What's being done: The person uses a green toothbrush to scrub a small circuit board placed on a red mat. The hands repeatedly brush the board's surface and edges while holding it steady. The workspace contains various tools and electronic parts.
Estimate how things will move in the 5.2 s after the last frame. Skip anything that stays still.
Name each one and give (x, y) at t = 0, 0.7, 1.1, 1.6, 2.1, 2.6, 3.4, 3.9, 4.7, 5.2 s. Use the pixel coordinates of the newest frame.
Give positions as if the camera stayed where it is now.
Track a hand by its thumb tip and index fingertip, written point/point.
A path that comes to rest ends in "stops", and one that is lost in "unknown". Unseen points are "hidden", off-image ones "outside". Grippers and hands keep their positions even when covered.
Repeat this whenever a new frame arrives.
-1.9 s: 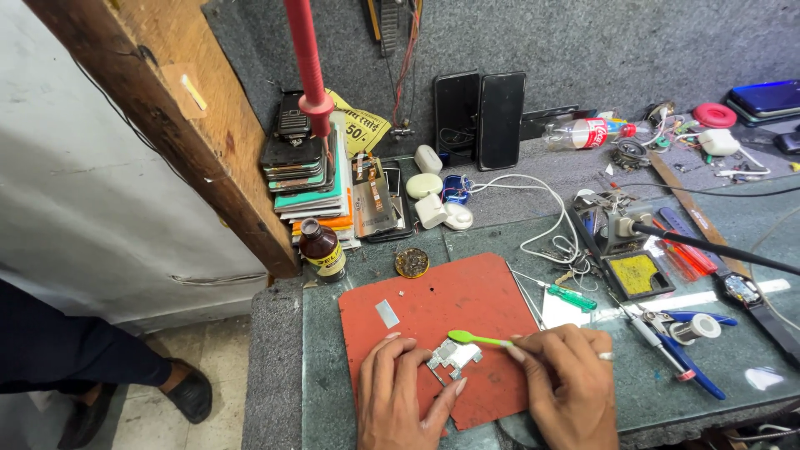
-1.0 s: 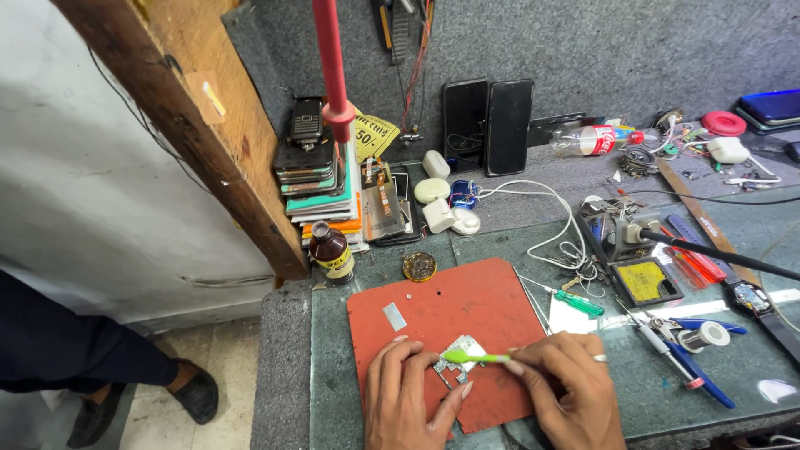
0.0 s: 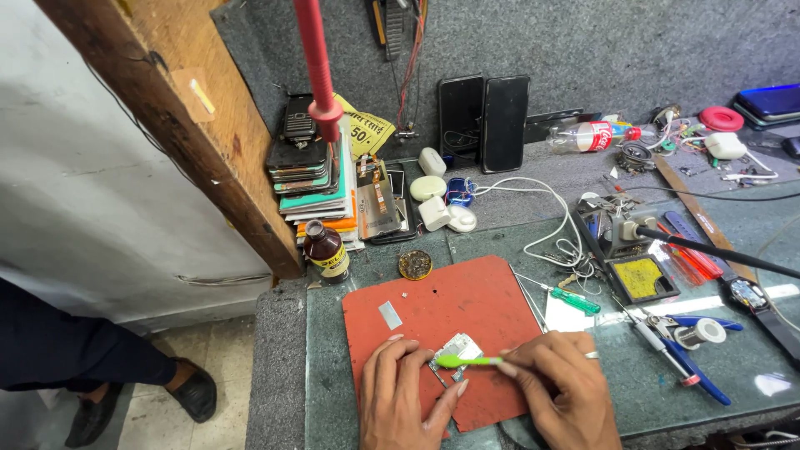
green toothbrush: (470, 361) (478, 345) (460, 365) (460, 367) (466, 359) (468, 356) (473, 356) (476, 353) (470, 354) (473, 348)

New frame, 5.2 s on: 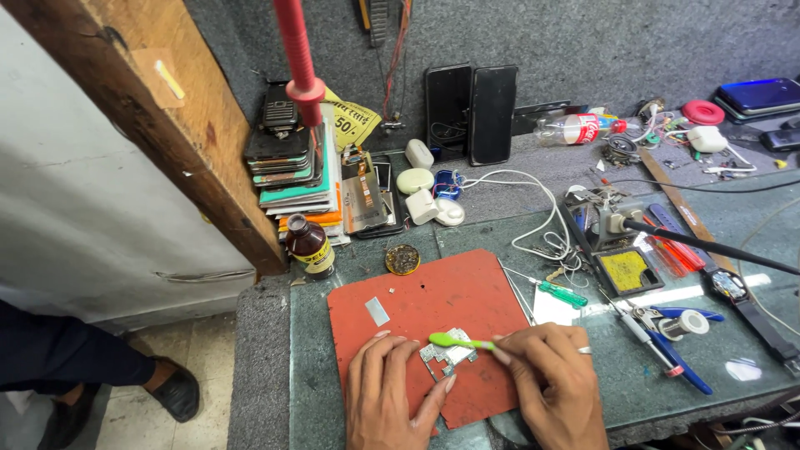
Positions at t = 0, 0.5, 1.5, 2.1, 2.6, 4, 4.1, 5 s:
green toothbrush: (462, 342) (476, 335) (474, 336) (475, 336) (477, 336) (482, 336) (473, 346) (467, 354)
right hand: (504, 358)/(495, 347) (514, 353)/(509, 342) (514, 353)/(509, 343) (514, 353)/(512, 342) (517, 354)/(512, 343) (516, 350)/(518, 343) (511, 354)/(512, 346) (507, 355)/(508, 349)

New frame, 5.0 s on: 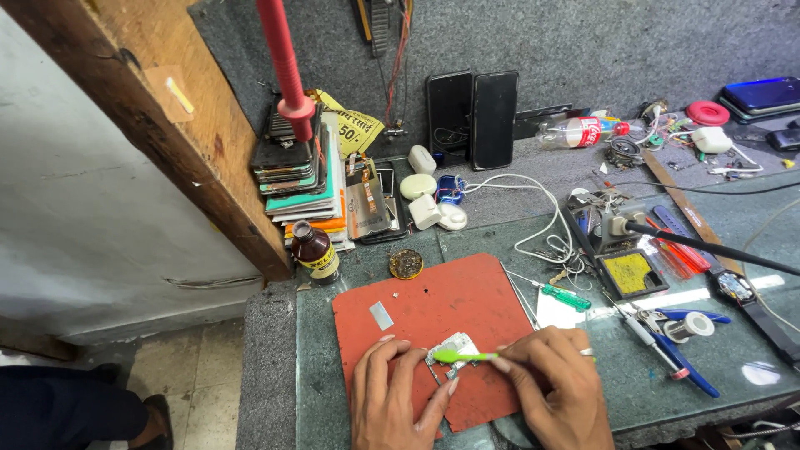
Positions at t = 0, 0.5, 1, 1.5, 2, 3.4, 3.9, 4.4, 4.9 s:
green toothbrush: (468, 357) (470, 354) (479, 340) (470, 350) (463, 358) (472, 344) (484, 335) (473, 344) (461, 360)

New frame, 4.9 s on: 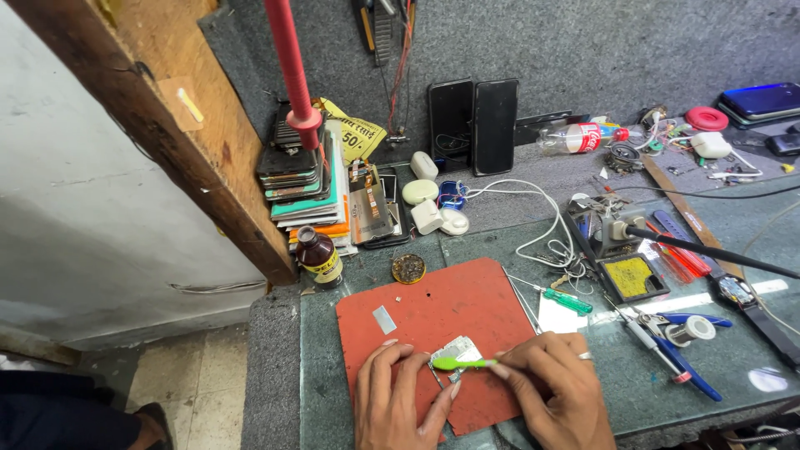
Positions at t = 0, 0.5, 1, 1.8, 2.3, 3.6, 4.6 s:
green toothbrush: (466, 364) (477, 353) (482, 342) (479, 343) (464, 363) (480, 343) (476, 353)

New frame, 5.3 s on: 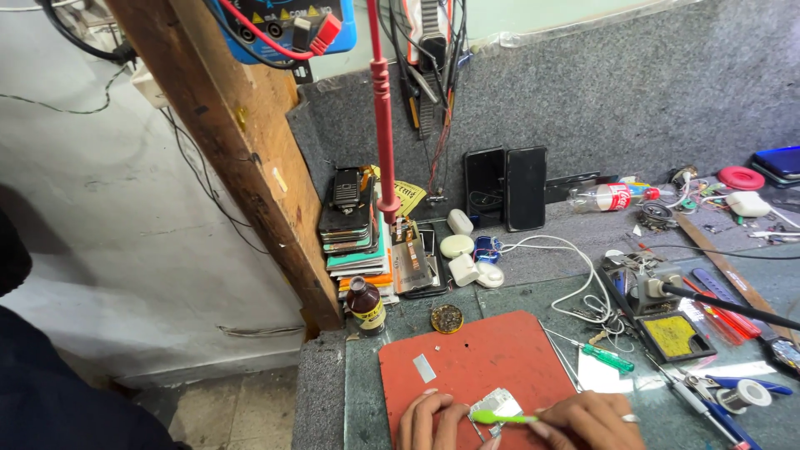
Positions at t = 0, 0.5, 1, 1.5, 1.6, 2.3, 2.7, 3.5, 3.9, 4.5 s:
green toothbrush: (504, 419) (517, 404) (524, 401) (518, 407) (524, 400) (508, 412) (522, 398) (524, 394) (513, 409) (503, 415)
right hand: (539, 421)/(549, 416) (545, 416)/(553, 413) (552, 415)/(558, 412) (555, 420)/(558, 413) (557, 416)/(559, 409) (549, 418)/(549, 410) (557, 413)/(558, 405) (559, 413)/(559, 406) (553, 415)/(552, 407) (545, 423)/(542, 415)

